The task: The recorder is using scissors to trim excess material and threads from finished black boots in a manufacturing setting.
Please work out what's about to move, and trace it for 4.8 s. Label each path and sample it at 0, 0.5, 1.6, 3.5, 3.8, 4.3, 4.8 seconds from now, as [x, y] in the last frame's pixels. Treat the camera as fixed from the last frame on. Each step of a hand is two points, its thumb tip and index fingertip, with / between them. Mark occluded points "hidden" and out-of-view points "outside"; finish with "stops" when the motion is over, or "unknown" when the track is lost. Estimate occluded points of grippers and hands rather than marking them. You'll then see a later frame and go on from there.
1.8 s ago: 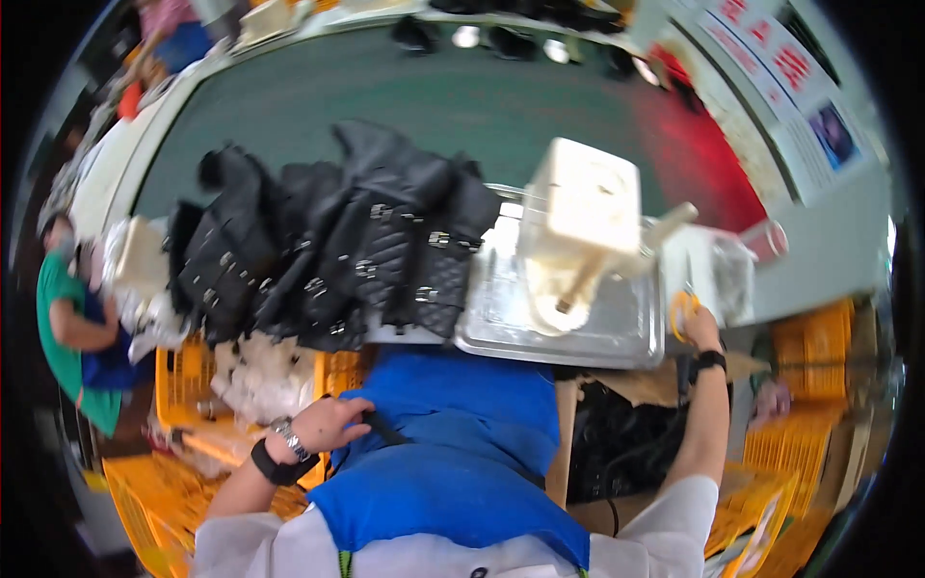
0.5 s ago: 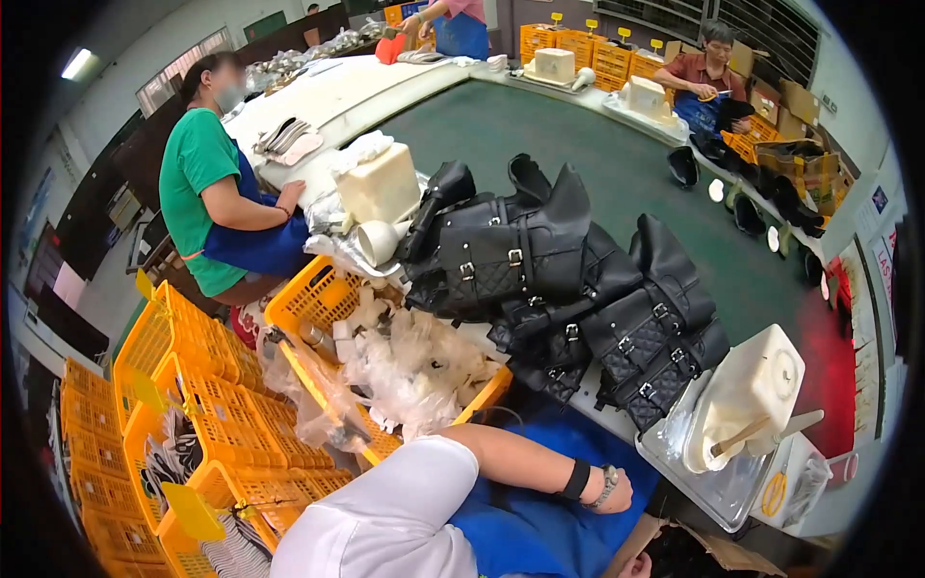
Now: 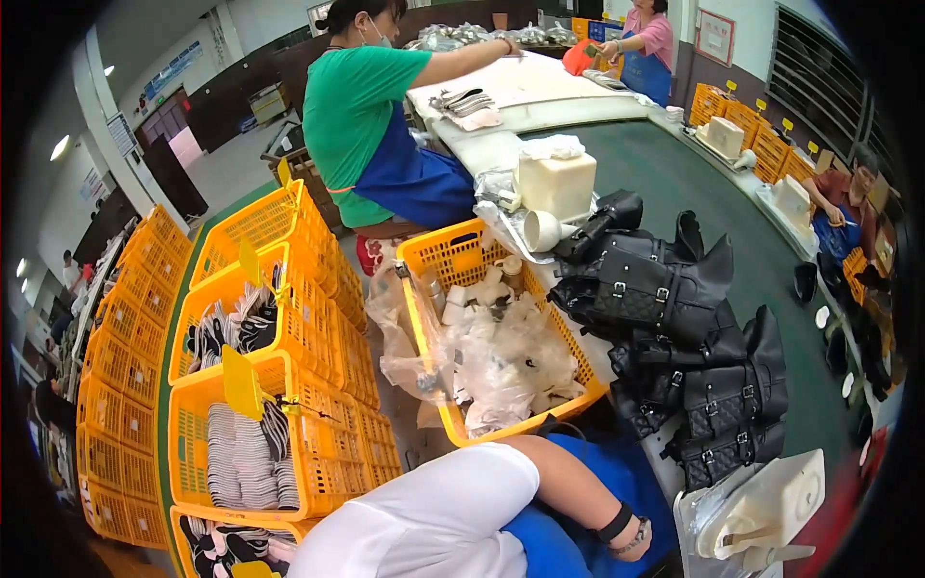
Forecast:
left hand: [612, 551]/[618, 547] [589, 567]/[591, 565] outside unknown

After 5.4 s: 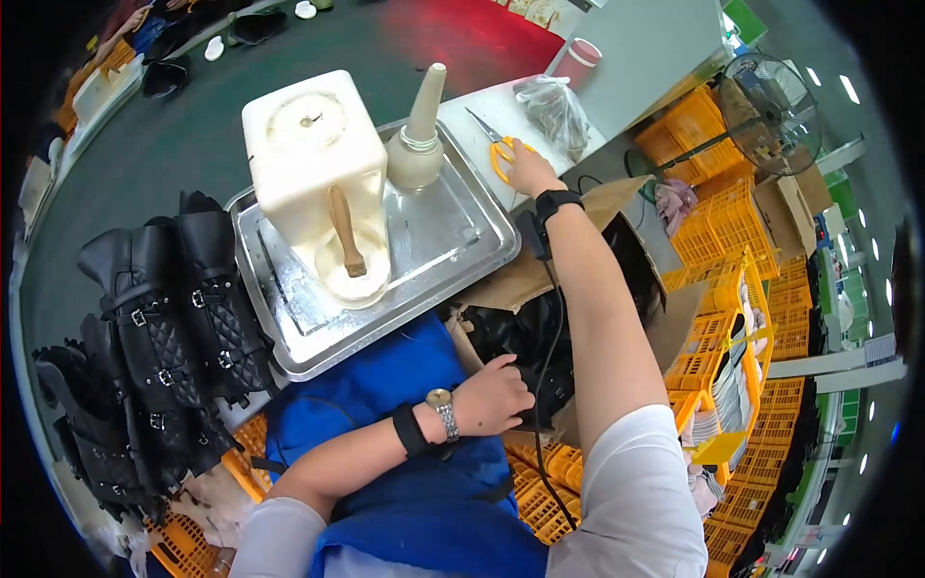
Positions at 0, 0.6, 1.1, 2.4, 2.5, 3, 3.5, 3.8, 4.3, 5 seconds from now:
yellow-handled scissors: [499, 146] [681, 340] [670, 458] [590, 464] [588, 465] [577, 465] [574, 465] [573, 460] [579, 456] [580, 463]
black buckled boot upper: [484, 405] [491, 441] [490, 422] [520, 418] [518, 418] [509, 421] [506, 423] [502, 421] [497, 417] [503, 426]
left hand: [515, 420]/[516, 408] [502, 437]/[505, 429] [496, 389]/[493, 373] [520, 400]/[519, 381] [521, 404]/[520, 387] [515, 404]/[516, 390] [516, 405]/[516, 391] [515, 404]/[517, 388] [513, 399]/[514, 382] [515, 408]/[526, 396]
right hand: [511, 170]/[511, 146] [673, 363]/[674, 317] [645, 458]/[666, 434] [584, 481]/[587, 449] [578, 485]/[582, 450] [567, 480]/[575, 447] [561, 481]/[570, 449] [560, 475]/[566, 444] [562, 472]/[567, 445] [564, 484]/[570, 451]

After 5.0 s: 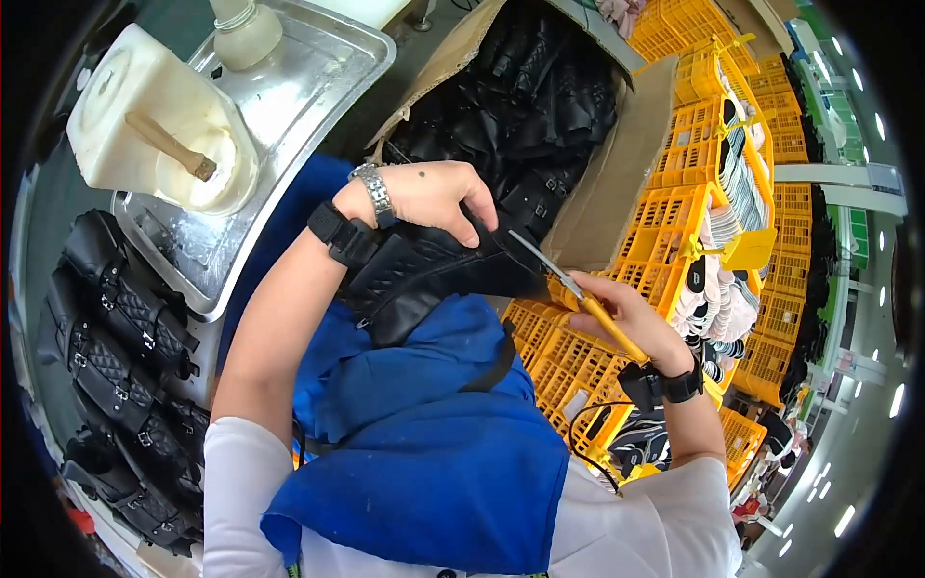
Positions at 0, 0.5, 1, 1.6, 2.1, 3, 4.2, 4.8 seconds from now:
yellow-handled scissors: [581, 295] [566, 302] [561, 303] [564, 296] [592, 258] [499, 206] [526, 203] [541, 241]
black buckled boot upper: [437, 272] [436, 275] [434, 274] [433, 272] [439, 257] [97, 461] [97, 429] [97, 429]
left hand: [470, 244]/[482, 225] [467, 241]/[504, 217] [465, 240]/[504, 213] [464, 239]/[507, 206] [426, 270]/[414, 202] [126, 415]/[80, 407] [137, 416]/[83, 414] [456, 175]/[456, 145]
right hand: [569, 327]/[565, 282] [556, 329]/[550, 284] [550, 332]/[540, 290] [550, 319]/[542, 293] [580, 264]/[572, 242] [491, 202]/[485, 184] [510, 205]/[508, 185] [531, 250]/[545, 229]

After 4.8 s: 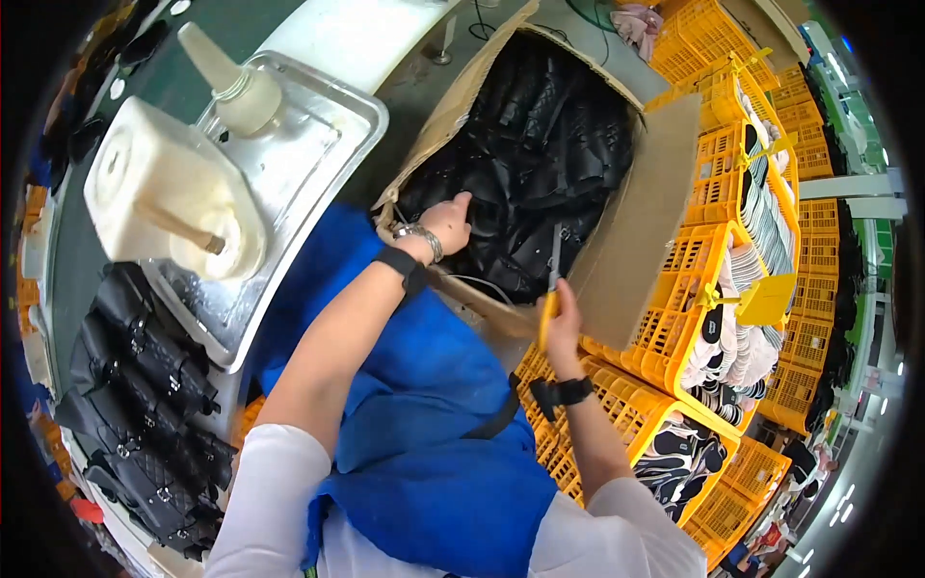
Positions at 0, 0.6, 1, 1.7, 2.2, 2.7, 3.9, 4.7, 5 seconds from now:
yellow-handled scissors: [552, 292] [537, 303] [532, 297] [534, 301] [554, 289] [590, 328] [550, 329] [571, 339] [575, 360]
black buckled boot upper: [470, 195] [480, 198] [475, 200] [468, 208] [482, 201] [464, 308] [421, 359] [434, 358] [432, 360]
left hand: [465, 228]/[466, 196] [478, 204]/[490, 185] [481, 188]/[485, 182] [457, 185]/[447, 182] [441, 210]/[442, 216] [397, 337]/[410, 344] [450, 294]/[451, 288] [460, 325]/[451, 317] [463, 325]/[457, 318]
right hand: [542, 301]/[557, 280] [533, 305]/[547, 286] [527, 306]/[542, 282] [528, 311]/[541, 287] [539, 294]/[561, 282] [560, 332]/[581, 283] [528, 340]/[527, 326] [558, 348]/[562, 311] [581, 378]/[567, 339]

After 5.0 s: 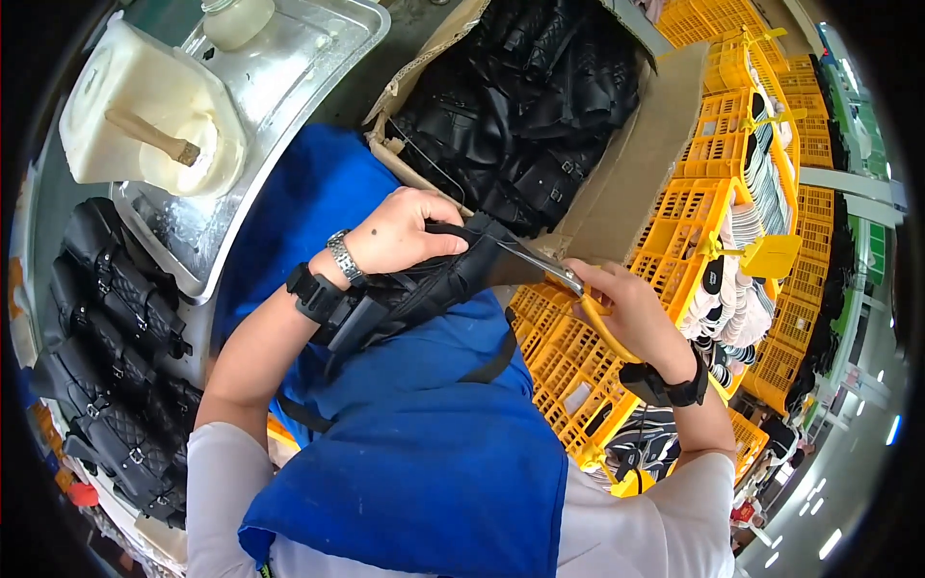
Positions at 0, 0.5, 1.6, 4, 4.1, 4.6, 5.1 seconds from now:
yellow-handled scissors: [581, 292] [569, 292] [595, 272] [576, 222] [569, 222] [585, 213] [593, 212]
black buckled boot upper: [426, 283] [427, 287] [431, 285] [108, 411] stops
black buckled boot upper: hidden hidden hidden [484, 179] [484, 179] [496, 179] [509, 150]
left hand: [462, 245]/[455, 237] [467, 259]/[458, 253] [463, 262]/[453, 254] [449, 178]/[455, 157] [451, 182]/[456, 162] [521, 189]/[498, 177] [504, 141]/[502, 133]
right hand: [586, 312]/[573, 267] [574, 307]/[558, 271] [579, 290]/[579, 255] [558, 224]/[573, 210] [554, 221]/[571, 207] [567, 206]/[577, 196] [577, 203]/[585, 193]

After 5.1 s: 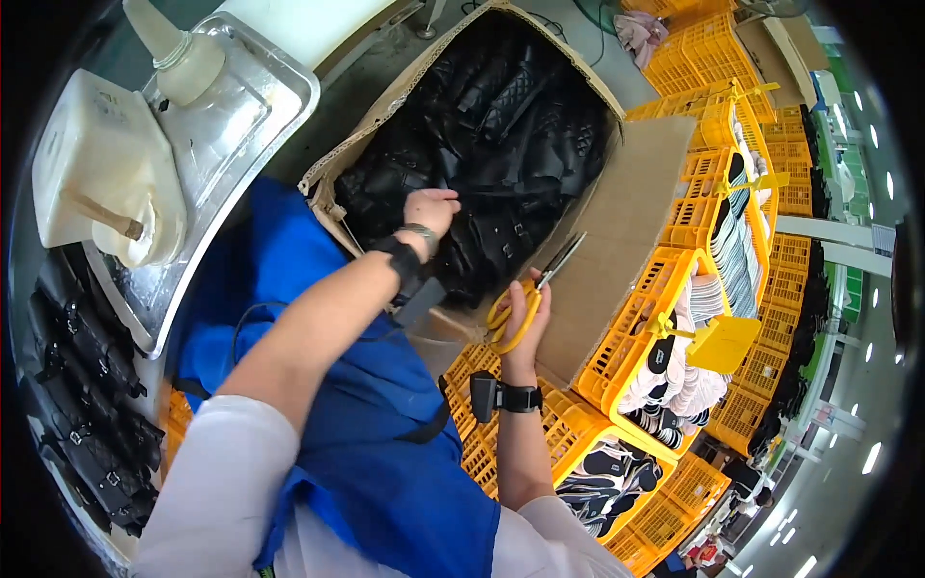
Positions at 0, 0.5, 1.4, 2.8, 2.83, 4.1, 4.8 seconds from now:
yellow-handled scissors: [532, 292] [517, 286] [482, 317] [500, 413] [500, 417] [507, 409] [479, 409]
black buckled boot upper: [455, 217] [363, 272] [370, 295] [326, 325] [321, 301] [350, 376] [354, 387]
left hand: [452, 206]/[452, 196] [294, 312]/[299, 290] [263, 333]/[257, 317] [311, 313]/[316, 214] [307, 300]/[301, 197] [330, 356]/[366, 262] [334, 375]/[376, 275]
right hand: [515, 283]/[527, 271] [506, 269]/[510, 261] [446, 325]/[452, 278] [493, 412]/[499, 387] [487, 416]/[491, 392] [500, 414]/[497, 385] [466, 422]/[462, 392]

